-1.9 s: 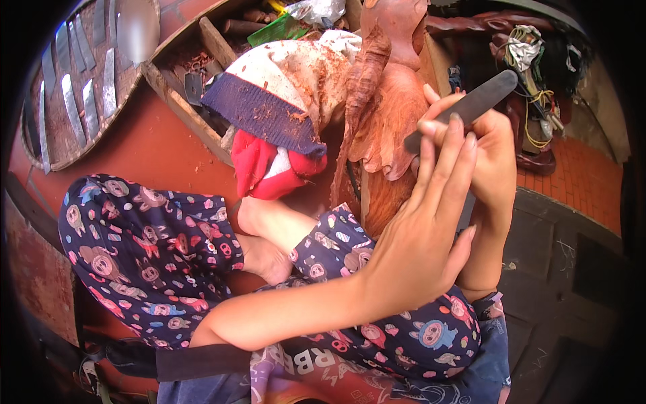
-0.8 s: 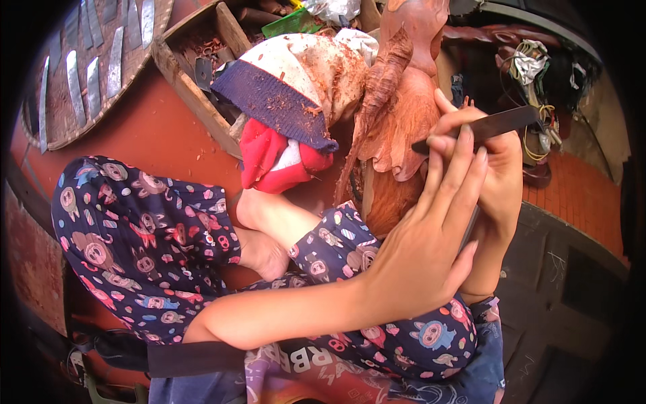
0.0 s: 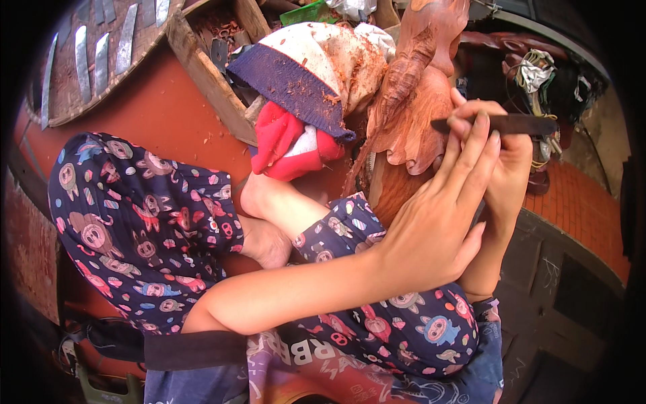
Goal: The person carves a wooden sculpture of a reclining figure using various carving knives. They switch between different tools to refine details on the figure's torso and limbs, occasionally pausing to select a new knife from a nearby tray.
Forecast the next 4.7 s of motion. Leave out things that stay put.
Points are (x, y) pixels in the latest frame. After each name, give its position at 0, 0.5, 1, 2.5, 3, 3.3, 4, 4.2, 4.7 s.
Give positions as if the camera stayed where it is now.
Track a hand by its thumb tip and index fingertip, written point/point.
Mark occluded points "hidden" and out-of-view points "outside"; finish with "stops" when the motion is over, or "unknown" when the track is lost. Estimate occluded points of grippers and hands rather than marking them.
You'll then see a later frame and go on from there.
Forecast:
flat steel blade with rounded end: (495, 124) (549, 220) (400, 231) (59, 87) stops
left hand: (475, 231)/(486, 136) (451, 307)/(474, 285) (374, 268)/(365, 255) (36, 116)/(36, 123) (92, 23)/(89, 31) (102, 31)/(97, 38) unknown
right hand: (451, 125)/(451, 114) (541, 227)/(539, 204) (439, 262)/(446, 220) (444, 130)/(443, 97) (440, 126)/(438, 94) (443, 124)/(441, 94) stops

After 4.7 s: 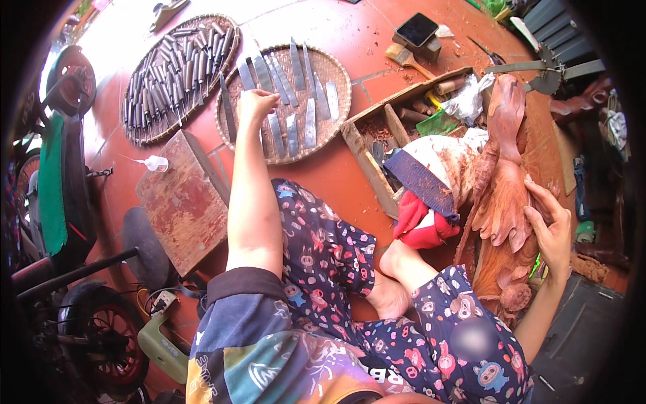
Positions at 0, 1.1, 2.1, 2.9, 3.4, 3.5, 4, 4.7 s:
short flat steel blade: (332, 99) (569, 204) (333, 84) (342, 88) (342, 88) (342, 88) (342, 88) hidden
wide tapered steel blade: (297, 65) (297, 65) (297, 65) (297, 65) (560, 155) (566, 217) (583, 212) (571, 190)
left hand: (283, 96)/(277, 100) (537, 212)/(540, 187) (336, 95)/(329, 98) (304, 76)/(296, 75) (545, 179)/(533, 176) (561, 264)/(550, 256) (527, 347)/(553, 273) (537, 325)/(545, 239)
right hand: (528, 209)/(528, 186) (579, 219)/(546, 175) (534, 190)/(532, 178) (537, 197)/(535, 186) (556, 175)/(576, 132) (549, 178)/(551, 144) (531, 224)/(531, 213) (512, 223)/(517, 215)

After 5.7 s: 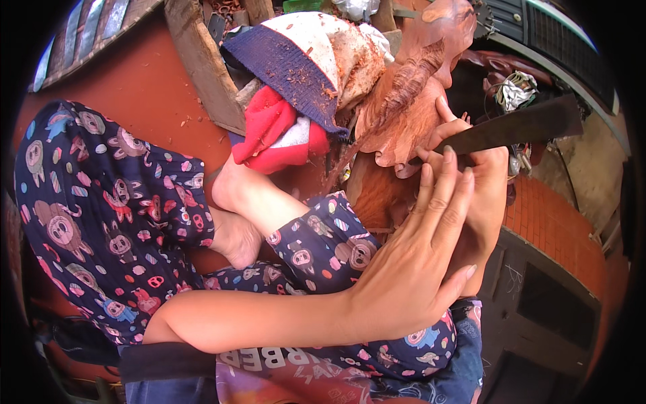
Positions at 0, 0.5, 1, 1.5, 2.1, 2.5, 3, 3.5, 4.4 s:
wide tapered steel blade: (502, 131) (516, 133) (514, 126) (516, 141) (526, 149) (512, 141) (519, 141) (529, 134) (495, 265)
right hand: (435, 147)/(442, 139) (440, 142)/(444, 137) (440, 142)/(446, 138) (442, 136)/(448, 128) (451, 129)/(463, 126) (440, 134)/(450, 138) (439, 132)/(449, 133) (443, 122)/(454, 123) (448, 281)/(454, 270)

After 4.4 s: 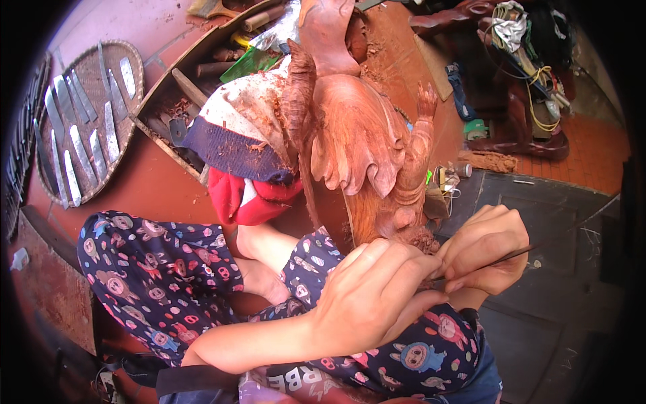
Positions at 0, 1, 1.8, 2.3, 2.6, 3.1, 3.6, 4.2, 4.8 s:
wide tapered steel blade: (520, 252) (79, 70) (84, 72) stops
long narrow steel blade: (104, 71) (104, 71) hidden hidden (420, 210) (411, 243) (416, 241) (422, 249) (417, 255)
left hand: (431, 290)/(433, 260) (93, 87)/(89, 97) (109, 79)/(103, 91) (218, 94)/(231, 66) (375, 261)/(378, 245) (399, 222)/(416, 231) (401, 209)/(418, 223) (396, 205)/(418, 224) (386, 212)/(410, 225)
right hand: (444, 293)/(448, 278) (400, 181)/(390, 139) (395, 183)/(383, 145) (528, 257)/(415, 116) (466, 211)/(426, 195) (396, 213)/(390, 188) (401, 207)/(392, 186) (403, 213)/(391, 191) (404, 218)/(390, 197)

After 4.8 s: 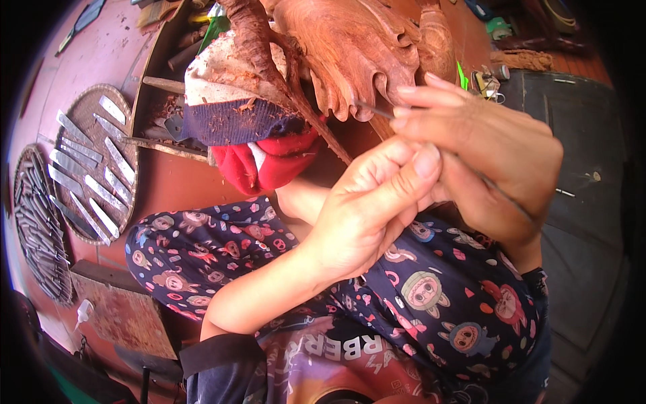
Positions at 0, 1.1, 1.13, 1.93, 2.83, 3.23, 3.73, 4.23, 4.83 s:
long narrow steel blade: (472, 172) (461, 183) (457, 178) (439, 191) (396, 197) (412, 201) (431, 202) (444, 193) (442, 190)
left hand: (406, 131)/(443, 142) (404, 131)/(441, 134) (404, 128)/(441, 132) (395, 145)/(432, 143) (385, 164)/(423, 148) (397, 160)/(431, 148) (398, 165)/(437, 147) (402, 166)/(445, 151) (398, 174)/(440, 150)
right hand: (434, 134)/(407, 110) (425, 127)/(407, 110) (425, 126)/(407, 109) (424, 138)/(408, 124) (416, 153)/(402, 135) (419, 149)/(407, 135) (426, 153)/(404, 136) (428, 159)/(406, 140) (411, 166)/(402, 142)

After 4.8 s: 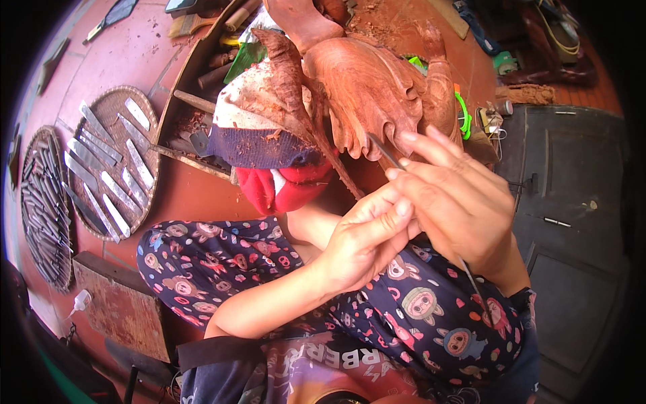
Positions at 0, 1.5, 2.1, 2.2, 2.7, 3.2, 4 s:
long narrow steel blade: (439, 222) (391, 42) (391, 49) (378, 34) (361, 19) (357, 18) (387, 12)
left hand: (397, 207)/(435, 188) (491, 177)/(473, 78) (499, 167)/(476, 66) (497, 156)/(467, 53) (495, 146)/(437, 32) (494, 138)/(423, 22) (518, 184)/(507, 73)
right hand: (409, 201)/(402, 181) (374, 91)/(367, 72) (381, 93)/(375, 73) (373, 85)/(369, 60) (355, 70)/(352, 45) (349, 71)/(341, 49) (365, 65)/(365, 41)

